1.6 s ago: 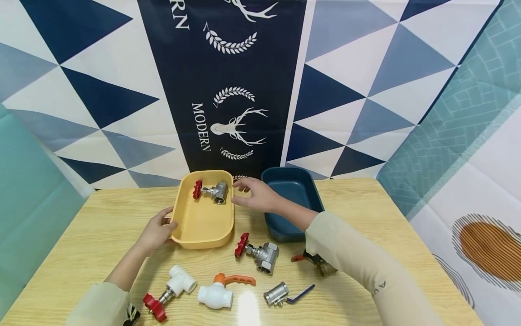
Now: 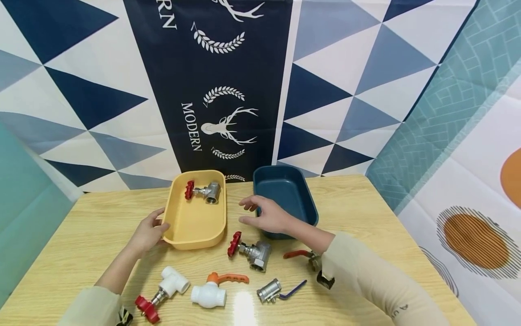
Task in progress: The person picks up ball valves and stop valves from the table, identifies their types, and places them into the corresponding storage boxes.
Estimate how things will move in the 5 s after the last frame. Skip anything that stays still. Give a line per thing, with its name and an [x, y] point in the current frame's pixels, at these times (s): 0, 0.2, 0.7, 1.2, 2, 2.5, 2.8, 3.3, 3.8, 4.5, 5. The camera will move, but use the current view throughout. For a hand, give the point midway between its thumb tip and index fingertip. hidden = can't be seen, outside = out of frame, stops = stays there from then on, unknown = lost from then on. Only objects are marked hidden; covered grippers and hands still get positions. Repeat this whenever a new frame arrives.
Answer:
right hand: [248, 212] [250, 216] [252, 224] [251, 233] [251, 248] [253, 249] [254, 251] stops

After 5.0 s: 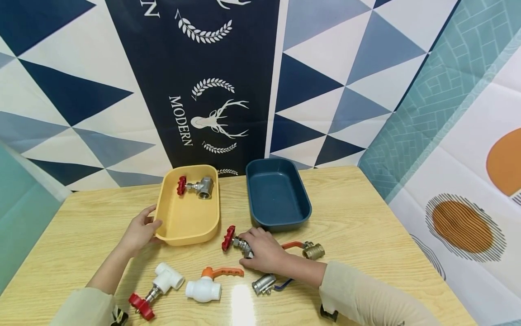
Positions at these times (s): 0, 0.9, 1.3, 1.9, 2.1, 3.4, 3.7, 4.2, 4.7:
silver stop valve with red handwheel: [244, 244] [245, 246] [244, 245] [243, 246] [244, 245] [239, 234] [238, 230] [237, 228] [235, 224]
right hand: [247, 249] [249, 251] [248, 250] [246, 251] [246, 250] [241, 238] [241, 234] [239, 231] [237, 228]

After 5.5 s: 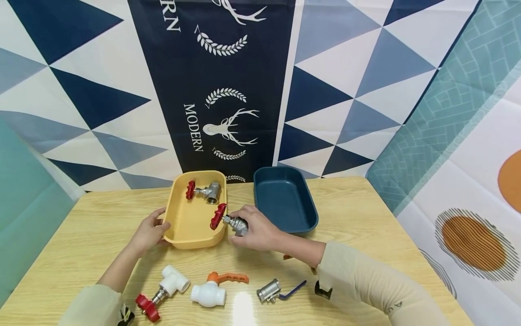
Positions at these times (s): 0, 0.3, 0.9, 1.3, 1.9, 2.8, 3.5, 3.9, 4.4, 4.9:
silver stop valve with red handwheel: [237, 224] [235, 224] [228, 221] [225, 219] [219, 217] [212, 213] [208, 210] [207, 208] stops
right hand: [237, 228] [235, 228] [229, 225] [226, 223] [221, 222] [214, 218] [211, 213] [210, 212] stops

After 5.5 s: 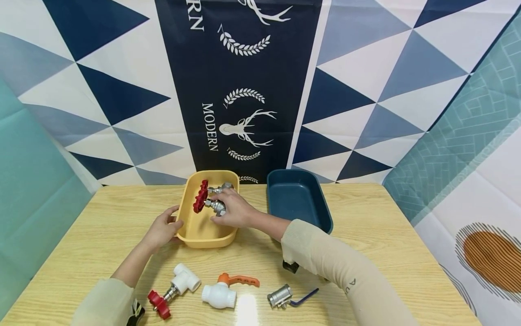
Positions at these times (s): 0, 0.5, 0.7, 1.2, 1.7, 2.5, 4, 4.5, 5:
silver stop valve with red handwheel: [217, 206] [216, 206] [215, 206] [215, 206] [214, 205] [209, 207] [205, 203] stops

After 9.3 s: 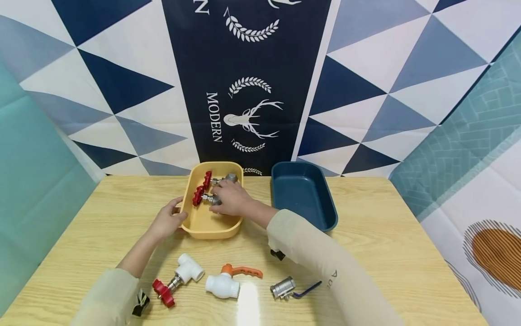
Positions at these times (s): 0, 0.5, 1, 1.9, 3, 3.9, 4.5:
right hand: [219, 201] [223, 204] [227, 202] [228, 210] [210, 230] [197, 248] [188, 259]

